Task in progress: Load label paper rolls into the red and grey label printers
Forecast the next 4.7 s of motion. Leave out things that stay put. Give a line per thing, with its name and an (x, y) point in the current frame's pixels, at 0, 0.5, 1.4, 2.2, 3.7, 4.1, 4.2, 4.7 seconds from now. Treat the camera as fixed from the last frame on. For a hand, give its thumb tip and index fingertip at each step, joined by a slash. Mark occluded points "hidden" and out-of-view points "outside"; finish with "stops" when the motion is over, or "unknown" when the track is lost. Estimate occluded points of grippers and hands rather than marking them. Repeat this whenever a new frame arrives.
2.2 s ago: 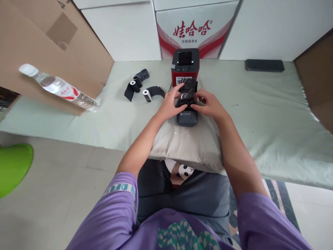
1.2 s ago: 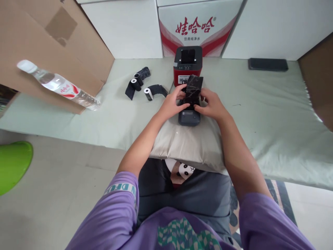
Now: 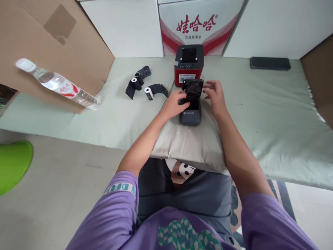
small grey label printer: (190, 112) (192, 115) (191, 114) (188, 111) (229, 77) stops
red label printer with black lid: (189, 65) (189, 65) (189, 65) (189, 65) (188, 65) (189, 66) (189, 65) (197, 78)
black label paper roll: (193, 97) (194, 101) (195, 106) (192, 103) (239, 65) stops
left hand: (190, 103)/(188, 103) (192, 106)/(183, 107) (189, 105)/(186, 101) (180, 88)/(182, 97) (180, 88)/(177, 79) (175, 64)/(173, 61) unknown
right hand: (203, 88)/(203, 84) (196, 92)/(193, 95) (190, 105)/(187, 99) (180, 121)/(204, 101) (190, 82)/(201, 67) (189, 84)/(199, 65) (188, 83)/(199, 64) (194, 99)/(218, 70)

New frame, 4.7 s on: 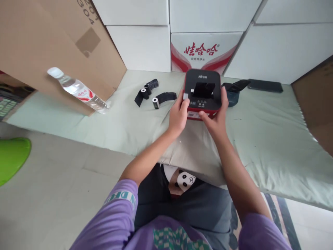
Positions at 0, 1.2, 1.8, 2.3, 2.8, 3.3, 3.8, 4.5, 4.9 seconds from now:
red label printer with black lid: (202, 95) (193, 117) stops
left hand: (185, 99)/(189, 91) (178, 117)/(178, 113) (178, 117)/(176, 111) (178, 117)/(176, 113) (175, 108)/(176, 107) (179, 103)/(179, 103) (179, 99)/(178, 100) (179, 101)/(180, 102) (179, 101)/(180, 102)
right hand: (197, 112)/(219, 89) (200, 127)/(205, 112) (200, 126)/(211, 108) (200, 126)/(210, 107) (211, 113)/(204, 115) (202, 102)/(203, 111) (194, 97)/(196, 111) (195, 111)/(192, 109) (196, 113)/(193, 110)

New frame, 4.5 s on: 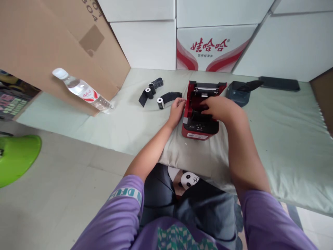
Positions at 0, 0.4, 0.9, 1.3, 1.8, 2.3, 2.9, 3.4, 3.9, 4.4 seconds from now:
black label paper roll: (199, 113) (198, 112) (197, 113) (203, 105) (207, 82) (179, 94) (183, 95) (181, 94) (179, 96) (145, 92)
right hand: (202, 112)/(199, 110) (203, 114)/(199, 111) (204, 110)/(202, 110) (209, 109)/(203, 106) (212, 94)/(206, 80) (182, 98)/(179, 89) (187, 93)/(185, 87) (186, 98)/(179, 90) (184, 99)/(178, 88) (197, 84)/(195, 69)

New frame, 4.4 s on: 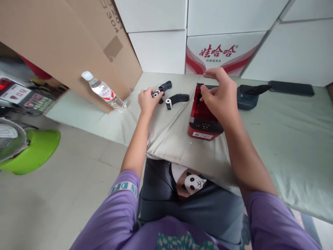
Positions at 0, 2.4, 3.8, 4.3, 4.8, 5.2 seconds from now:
black label paper roll: (156, 94) (163, 101) stops
black label paper roll: hidden (211, 78) (212, 80) (210, 87) (209, 90) (211, 100)
left hand: (161, 94)/(156, 95) (205, 64)/(201, 81) (209, 90)/(216, 75) (211, 98)/(207, 90) (216, 96)/(205, 94) (223, 99)/(219, 107)
right hand: (204, 86)/(203, 73) (203, 87)/(208, 75) (212, 83)/(216, 74) unknown

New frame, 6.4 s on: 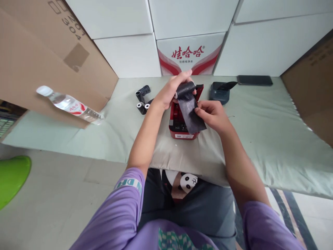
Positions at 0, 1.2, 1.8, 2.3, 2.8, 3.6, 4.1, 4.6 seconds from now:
black label paper roll: (185, 90) (185, 112) (186, 115) (186, 115) (185, 118) stops
left hand: (192, 64)/(193, 90) (187, 116)/(189, 112) (186, 117)/(188, 116) (186, 119)/(188, 118) (183, 122)/(184, 122) (183, 115)/(183, 118) (182, 101)/(178, 104) (176, 105)/(176, 95)
right hand: (191, 110)/(204, 117) (223, 95)/(223, 105) (218, 98)/(217, 108) (219, 95)/(217, 107) (215, 97)/(209, 101) (204, 102)/(196, 93) (205, 102)/(195, 97) (201, 105)/(196, 102)

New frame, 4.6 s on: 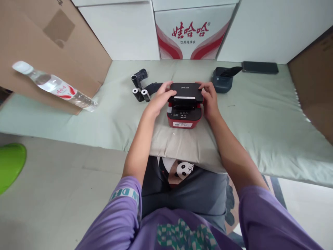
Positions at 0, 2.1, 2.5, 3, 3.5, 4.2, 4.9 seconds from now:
small grey label printer: (222, 81) (222, 81) (222, 81) (222, 81) (222, 81) (200, 94) (185, 105)
red label printer with black lid: (185, 106) (189, 64) (187, 66) stops
black label paper roll: (231, 72) (231, 72) (231, 72) (231, 72) (230, 73) (208, 85) (188, 104)
left hand: (175, 92)/(176, 80) (171, 75)/(168, 71) (184, 82)/(173, 70) (183, 87)/(173, 71) (183, 86)/(173, 72) (177, 82)/(176, 76) (175, 92)/(183, 88)
right hand: (202, 91)/(197, 89) (194, 62)/(198, 51) (197, 67)/(198, 57) (205, 69)/(210, 65) (211, 89)/(236, 82) (193, 103)/(206, 93) (181, 116)/(194, 95)

